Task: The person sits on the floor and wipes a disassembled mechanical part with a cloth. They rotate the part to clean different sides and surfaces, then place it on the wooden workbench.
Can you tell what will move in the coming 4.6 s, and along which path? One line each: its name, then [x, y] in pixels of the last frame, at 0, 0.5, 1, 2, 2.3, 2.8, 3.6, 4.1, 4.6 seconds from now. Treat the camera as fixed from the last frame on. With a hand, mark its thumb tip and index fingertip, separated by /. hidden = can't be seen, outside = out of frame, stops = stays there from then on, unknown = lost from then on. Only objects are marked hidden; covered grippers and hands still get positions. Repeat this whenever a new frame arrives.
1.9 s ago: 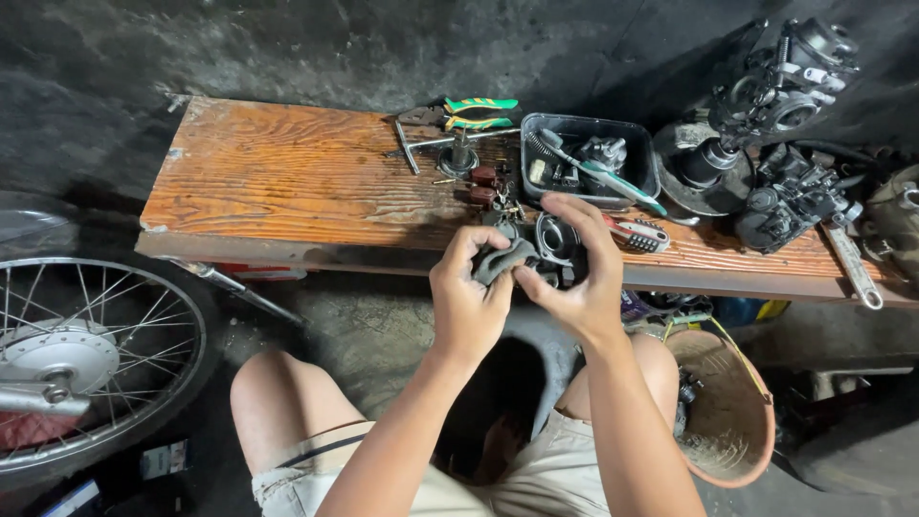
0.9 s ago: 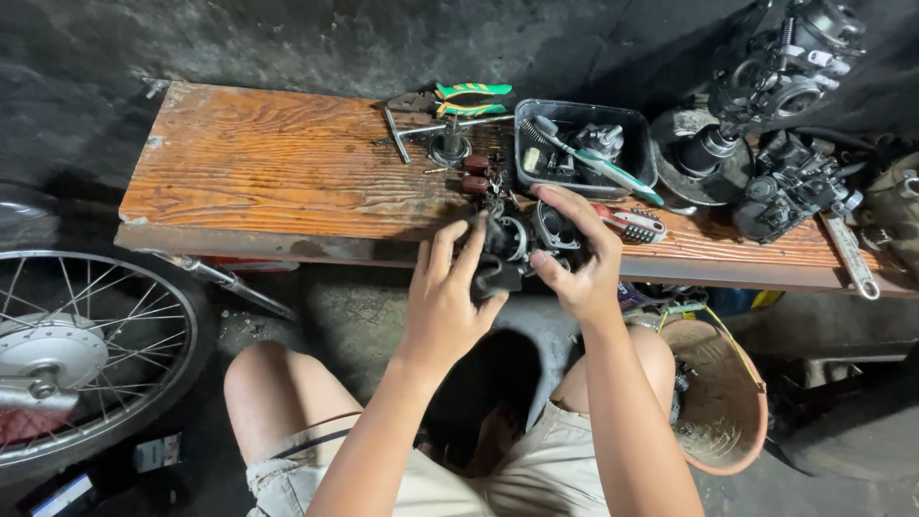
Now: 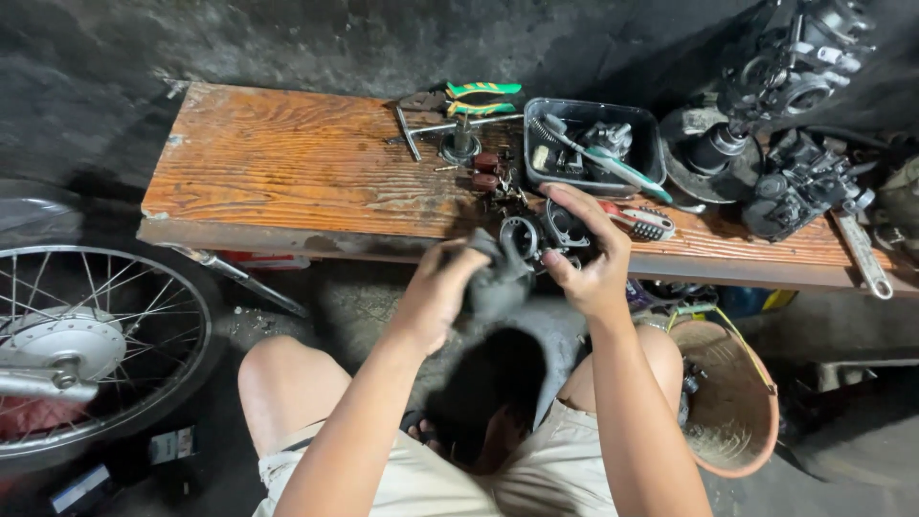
gray cleaning cloth: [495, 276] [518, 273] [521, 260] [501, 250] [511, 261] [496, 291] [482, 244] [475, 257] [471, 241]
left hand: [491, 249]/[484, 247] [521, 279]/[524, 252] [526, 265]/[508, 256] [523, 278]/[516, 244] [539, 291]/[520, 251] [528, 268]/[508, 252] [499, 246]/[488, 221] [471, 252]/[478, 236] [466, 224]/[457, 241]

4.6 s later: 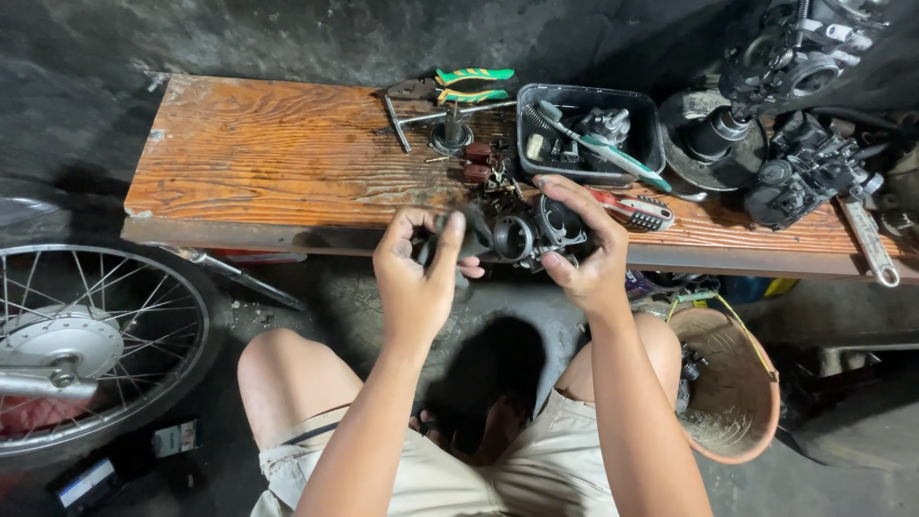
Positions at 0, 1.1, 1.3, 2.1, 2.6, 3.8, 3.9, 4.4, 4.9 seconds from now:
gray cleaning cloth: [459, 237] [487, 245] [495, 244] [498, 239] [498, 248] [469, 259] [464, 250] [505, 206] [519, 169]
metal carburetor body: [537, 234] [542, 231] [541, 231] [543, 231] [539, 234] [551, 228] [563, 230] [565, 199] [564, 199]
left hand: [454, 219]/[446, 237] [484, 223]/[456, 230] [512, 242]/[492, 239] [511, 248]/[512, 244] [541, 298]/[510, 250] [496, 257]/[489, 254] [483, 246]/[476, 237] [518, 228]/[525, 210] [561, 198]/[547, 162]
right hand: [536, 257]/[543, 190] [537, 257]/[545, 189] [536, 257]/[546, 190] [536, 260]/[546, 189] [529, 269]/[539, 188] [566, 243]/[559, 175] [610, 237]/[573, 175] [643, 159]/[546, 132] [650, 170]/[552, 152]

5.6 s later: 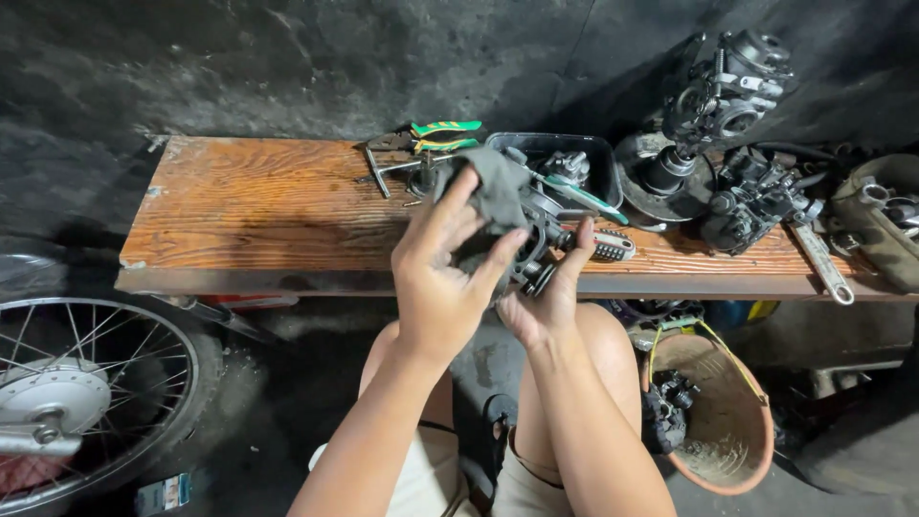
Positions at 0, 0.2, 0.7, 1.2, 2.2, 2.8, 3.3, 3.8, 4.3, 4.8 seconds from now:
gray cleaning cloth: [490, 194] [489, 212] [500, 219] [498, 213] [495, 245] [503, 234] [511, 239] [482, 263] [490, 259] [493, 264]
metal carburetor body: [531, 241] [536, 238] [536, 239] [535, 235] [545, 234] [545, 249] [540, 248] [527, 247] [517, 243] [509, 247]
left hand: [521, 238]/[473, 176] [489, 250]/[462, 195] [512, 243]/[477, 212] [501, 232]/[486, 211] [484, 214]/[491, 207] [500, 245]/[484, 232] [521, 277]/[513, 267] [477, 267]/[482, 256] [504, 294]/[510, 277] [468, 268]/[509, 259]
right hand: [586, 219]/[520, 199] [595, 205]/[519, 203] [596, 200]/[517, 207] [598, 214]/[530, 195] [615, 204]/[544, 192] [587, 204]/[523, 212] [593, 206]/[524, 198] [585, 214]/[513, 210] [575, 197]/[512, 204] [568, 200]/[498, 210]

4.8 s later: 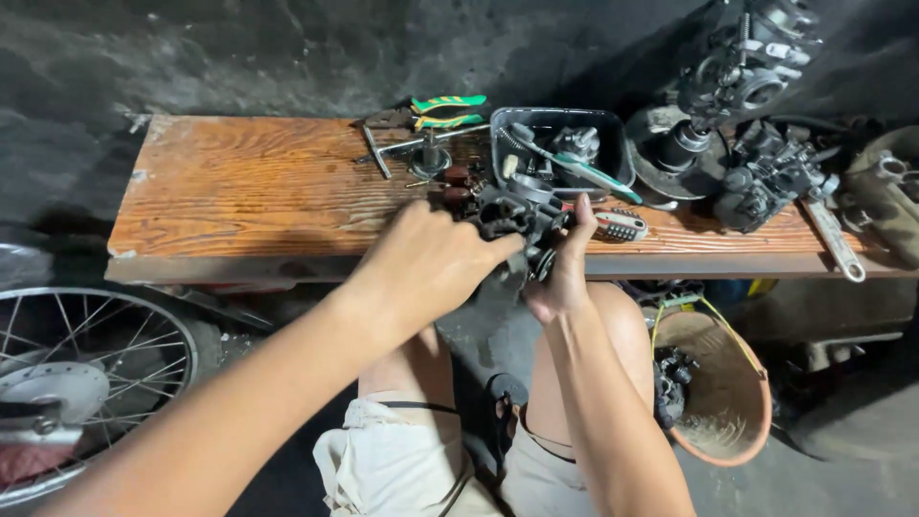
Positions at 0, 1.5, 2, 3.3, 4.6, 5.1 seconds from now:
gray cleaning cloth: [503, 246] [526, 233] [537, 236] [524, 223] [545, 215] [529, 233]
metal carburetor body: [520, 227] [540, 221] [547, 219] [568, 216] [563, 219] [561, 225]
left hand: [477, 249]/[519, 239] [519, 243]/[520, 253] [519, 245]/[534, 218] [544, 212]/[529, 193] [553, 221]/[558, 190] [557, 258]/[534, 226]
right hand: [585, 176]/[507, 188] [611, 183]/[535, 192] [616, 184]/[537, 187] [641, 183]/[559, 169] [612, 189]/[548, 183] [618, 186]/[546, 183]

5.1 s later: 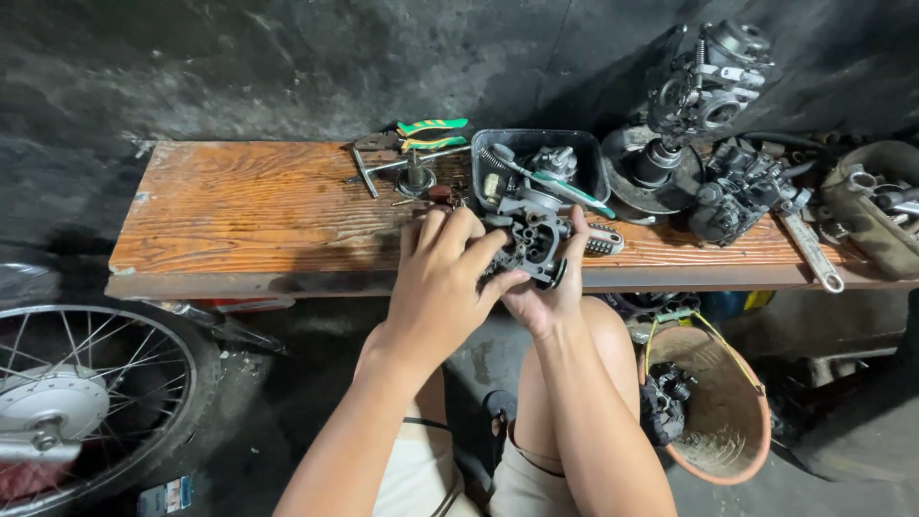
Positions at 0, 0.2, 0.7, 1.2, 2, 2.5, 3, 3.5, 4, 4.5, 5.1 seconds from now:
gray cleaning cloth: [497, 248] [476, 261] [533, 242] [480, 242] [501, 211] [468, 211] [495, 238] [492, 228] [494, 206] [472, 218] [460, 216]
metal carburetor body: [531, 241] [523, 243] [535, 239] [524, 241] [517, 242] [509, 254] [504, 266] [502, 269] [505, 250] [497, 253] [499, 245]
left hand: [524, 272]/[502, 242] [510, 282]/[494, 260] [535, 283]/[537, 245] [497, 261]/[471, 255] [496, 238]/[486, 217] [439, 206]/[451, 194] [507, 263]/[476, 249] [483, 235]/[493, 214] [469, 221]/[488, 212] [489, 249]/[479, 221] [482, 233]/[475, 245]
right hand: [584, 203]/[516, 202] [583, 194]/[501, 201] [588, 200]/[511, 199] [588, 204]/[513, 205] [579, 192]/[500, 212] [569, 203]/[494, 202] [550, 243]/[505, 234] [533, 255]/[511, 202] [523, 253]/[509, 206] [495, 292]/[511, 207] [464, 294]/[505, 208]

